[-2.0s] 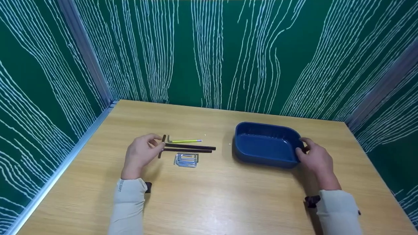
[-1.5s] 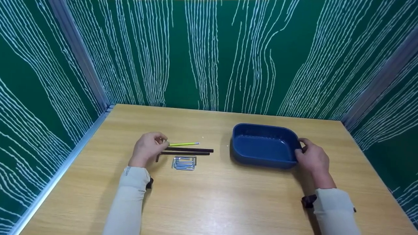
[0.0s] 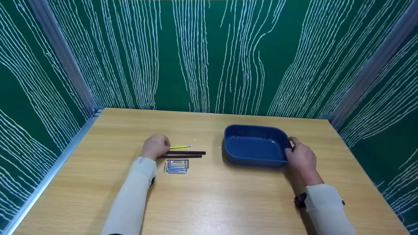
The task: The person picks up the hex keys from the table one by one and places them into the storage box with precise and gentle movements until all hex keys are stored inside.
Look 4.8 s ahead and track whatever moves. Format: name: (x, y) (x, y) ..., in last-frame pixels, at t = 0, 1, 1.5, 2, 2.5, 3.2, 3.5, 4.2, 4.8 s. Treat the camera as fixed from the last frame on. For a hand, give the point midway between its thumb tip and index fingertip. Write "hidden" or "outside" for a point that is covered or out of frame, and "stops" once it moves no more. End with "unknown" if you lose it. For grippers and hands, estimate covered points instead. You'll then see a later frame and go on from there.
yellow hex key: (176, 148) (178, 144) (187, 136) (211, 135) (231, 141) (254, 146) (254, 147) (253, 150) (251, 153)
left hand: (177, 147) (180, 144) (189, 136) (213, 135) (233, 140) (256, 144) (257, 147) (255, 149) (253, 151)

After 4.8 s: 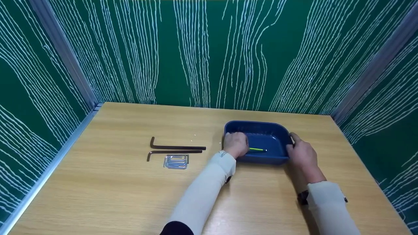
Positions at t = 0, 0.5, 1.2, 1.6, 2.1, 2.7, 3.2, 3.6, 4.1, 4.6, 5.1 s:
left hand: (254, 147) (252, 146) (251, 146) (250, 146) (251, 144) (252, 146) (261, 145) (265, 140) (262, 137) (255, 135) (245, 135)

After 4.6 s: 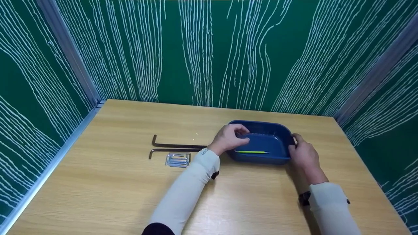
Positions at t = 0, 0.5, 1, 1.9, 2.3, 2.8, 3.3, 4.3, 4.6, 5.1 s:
left hand: (258, 135) (248, 135) (234, 133) (214, 134) (202, 138) (191, 144) (186, 144) stops

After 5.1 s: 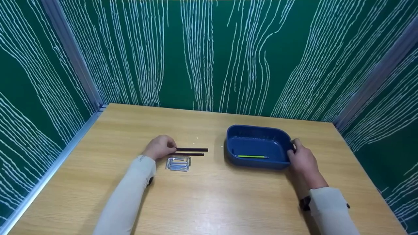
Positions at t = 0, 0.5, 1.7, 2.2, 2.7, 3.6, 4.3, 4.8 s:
large dark hex key: (180, 149) (179, 149) (179, 145) (179, 141) (195, 137) (209, 137) (220, 139) (227, 141)
left hand: (185, 148) (183, 148) (183, 145) (184, 141) (197, 136) (212, 136) (222, 137) (230, 139)

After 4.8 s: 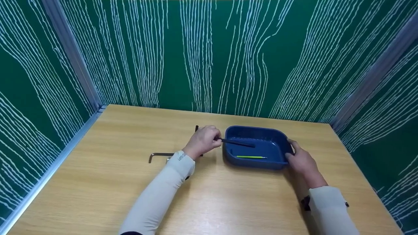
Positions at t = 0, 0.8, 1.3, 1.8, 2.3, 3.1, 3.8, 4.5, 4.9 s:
large dark hex key: (225, 141) (235, 145) (239, 146) (243, 147) (249, 151) (252, 154) (253, 157) stops
left hand: (228, 140) (238, 142) (243, 143) (247, 144) (254, 147) (258, 152) (259, 154) stops

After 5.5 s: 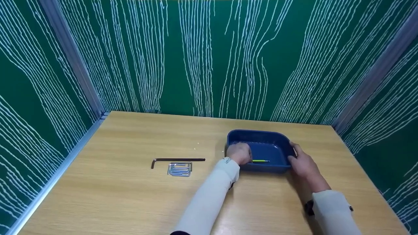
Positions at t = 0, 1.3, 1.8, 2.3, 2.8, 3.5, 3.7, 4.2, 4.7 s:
left hand: (258, 159) (264, 155) (265, 148) (258, 139) (243, 132) (220, 138) (214, 139) (196, 147) (180, 156)

